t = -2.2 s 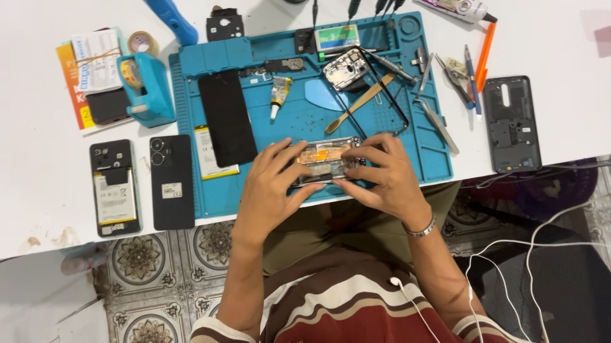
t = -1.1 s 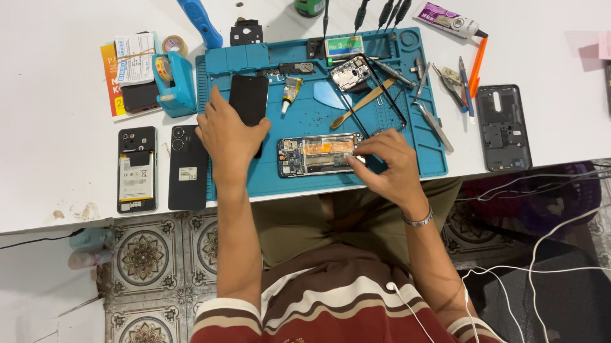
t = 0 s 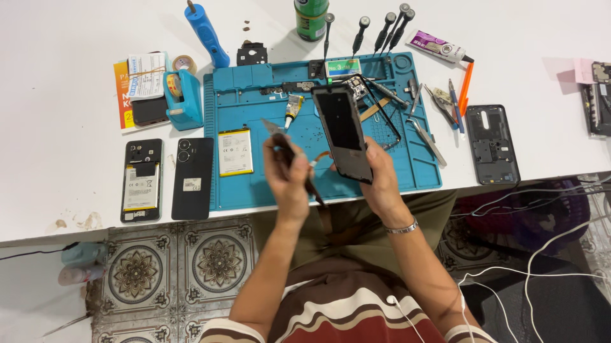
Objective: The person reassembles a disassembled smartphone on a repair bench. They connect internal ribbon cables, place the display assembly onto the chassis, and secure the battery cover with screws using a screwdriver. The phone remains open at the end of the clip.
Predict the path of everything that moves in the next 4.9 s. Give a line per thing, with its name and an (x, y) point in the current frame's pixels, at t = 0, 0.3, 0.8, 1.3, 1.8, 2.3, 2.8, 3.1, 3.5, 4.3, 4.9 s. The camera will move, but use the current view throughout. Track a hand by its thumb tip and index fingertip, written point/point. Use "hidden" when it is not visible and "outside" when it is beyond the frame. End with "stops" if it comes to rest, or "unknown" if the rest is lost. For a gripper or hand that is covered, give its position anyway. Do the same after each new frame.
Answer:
open phone chassis with circuit board: (343, 132) (348, 130) (333, 139) (342, 134) (328, 143) (305, 153) (297, 157) (286, 157) (302, 154) (299, 146) (297, 155)
black phone display panel: (291, 160) (308, 165) (315, 164) (328, 165) (324, 159) hidden hidden hidden hidden hidden hidden
left hand: (302, 157)/(288, 138) (318, 166)/(304, 147) (332, 175)/(313, 143) (346, 172)/(323, 142) (340, 164)/(318, 131) (284, 157)/(290, 117) (266, 154)/(290, 122) (244, 156)/(273, 125) (255, 156)/(254, 122) (241, 156)/(259, 114) (259, 158)/(275, 124)
right hand: (370, 146)/(342, 140) (375, 148)/(346, 138) (362, 162)/(346, 146) (370, 157)/(349, 145) (350, 173)/(342, 147) (322, 186)/(329, 159) (311, 194)/(317, 157) (315, 198)/(313, 162) (332, 172)/(326, 155) (349, 180)/(321, 163) (302, 205)/(298, 163)

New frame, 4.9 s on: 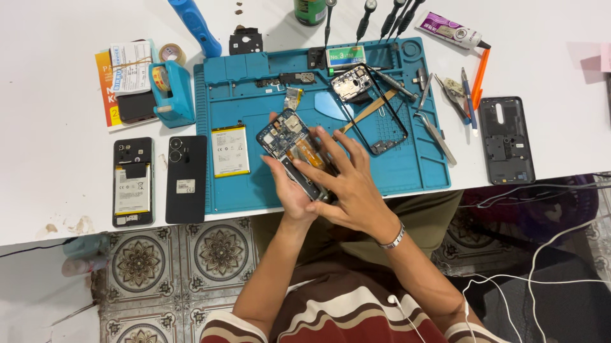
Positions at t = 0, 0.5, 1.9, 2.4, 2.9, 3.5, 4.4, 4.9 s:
open phone chassis with circuit board: (297, 154) (300, 153) (300, 153) (300, 150) (302, 148) (297, 154) (312, 172) (310, 172)
left hand: (257, 158)/(273, 120) (260, 163)/(281, 120) (276, 167)/(280, 123) (276, 166)/(296, 127) (282, 171)/(286, 121) (281, 170)/(265, 132) (308, 197)/(302, 178) (310, 196)/(291, 150)
right hand: (302, 208)/(298, 164) (301, 201)/(300, 152) (302, 196)/(303, 146) (299, 197)/(302, 149) (293, 187)/(304, 146) (306, 194)/(306, 146) (328, 198)/(312, 179) (332, 197)/(321, 172)

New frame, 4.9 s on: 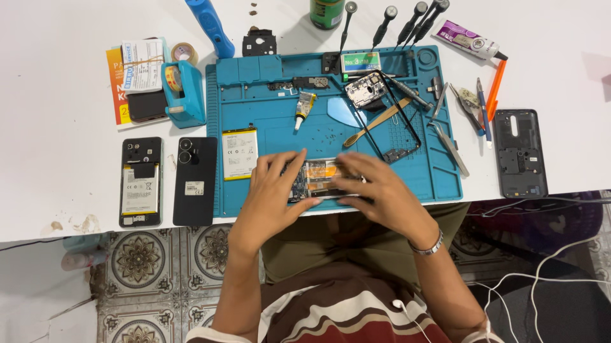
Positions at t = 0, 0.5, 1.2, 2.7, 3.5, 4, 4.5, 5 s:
left hand: (320, 203)/(303, 155) (316, 196)/(309, 155) (316, 195)/(314, 185) (328, 204)/(320, 182) (322, 197)/(304, 184) (323, 195)/(302, 172) (339, 197)/(317, 161) (365, 193)/(357, 161)
right hand: (342, 204)/(333, 179) (348, 195)/(349, 177) (344, 200)/(348, 190) (349, 191)/(351, 183) (348, 194)/(353, 172) (353, 192)/(361, 183) (360, 181)/(366, 170) (374, 174)/(379, 173)

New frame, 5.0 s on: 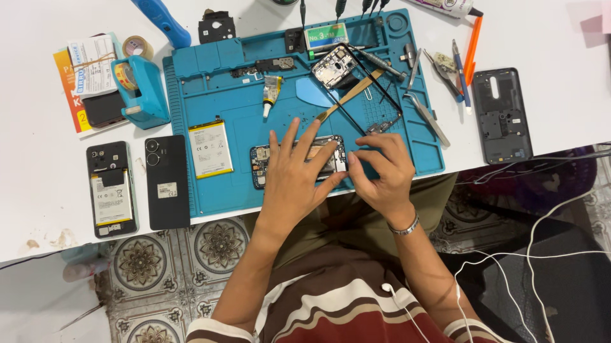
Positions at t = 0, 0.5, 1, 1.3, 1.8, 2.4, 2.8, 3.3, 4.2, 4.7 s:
dark gray precision screwdriver: (383, 65) (383, 65) (383, 65) (383, 65) (383, 65) (382, 60) (407, 135) (389, 132) (448, 146) (368, 133)
left hand: (345, 175)/(334, 143) (341, 176)/(334, 143) (335, 170)/(324, 142) (289, 177)/(274, 163) (285, 174)/(281, 177) (285, 176)/(281, 176) (285, 176)/(282, 177) (286, 176)/(283, 181) (290, 177)/(284, 179) (293, 176)/(285, 177)
right hand: (351, 154)/(356, 153) (348, 154)/(352, 152) (350, 150)/(354, 150) (351, 148)/(355, 147) (437, 106)/(444, 100) (392, 71)/(403, 55) (419, 126)/(429, 115) (384, 137)/(406, 103) (428, 135)/(466, 117) (365, 134)/(370, 125)

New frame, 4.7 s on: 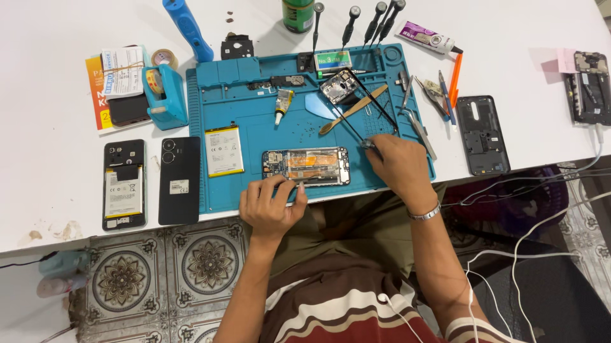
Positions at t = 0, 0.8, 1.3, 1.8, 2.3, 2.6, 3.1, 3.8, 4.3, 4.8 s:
black phone midframe with camera cover: (359, 108) (311, 166) (311, 168) (360, 139) (361, 127) stops
white battery with yellow edges: (223, 152) (223, 152) (223, 152) (223, 152) (227, 150) (221, 147) (312, 149) (314, 163) stops
dark gray precision screwdriver: (368, 144) (358, 149) (358, 149) (427, 132) (428, 129) stops
left hand: (299, 181)/(291, 183) (275, 149)/(271, 139) (269, 154)/(268, 146) (244, 154)/(211, 131) (251, 149)/(215, 124) (245, 132)/(205, 120) (301, 128)/(290, 127) (302, 142)/(298, 144) (312, 172)/(294, 147) (298, 173)/(279, 156)
right hand: (365, 148)/(370, 139) (348, 154)/(354, 146) (347, 152)/(349, 146) (411, 122)/(403, 124) (414, 117)/(404, 120) stops

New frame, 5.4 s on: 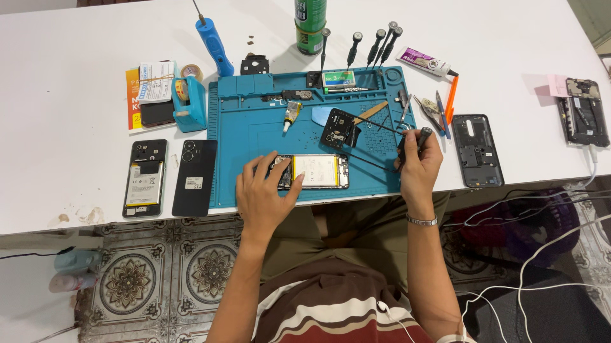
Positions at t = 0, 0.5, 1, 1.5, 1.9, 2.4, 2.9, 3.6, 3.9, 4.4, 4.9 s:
left hand: (300, 175)/(286, 161) (300, 176)/(285, 163) (304, 178)/(287, 162) (307, 182)/(301, 159) (303, 180)/(292, 156) (297, 177)/(281, 157) (301, 176)/(276, 155) (302, 179)/(288, 165) stops

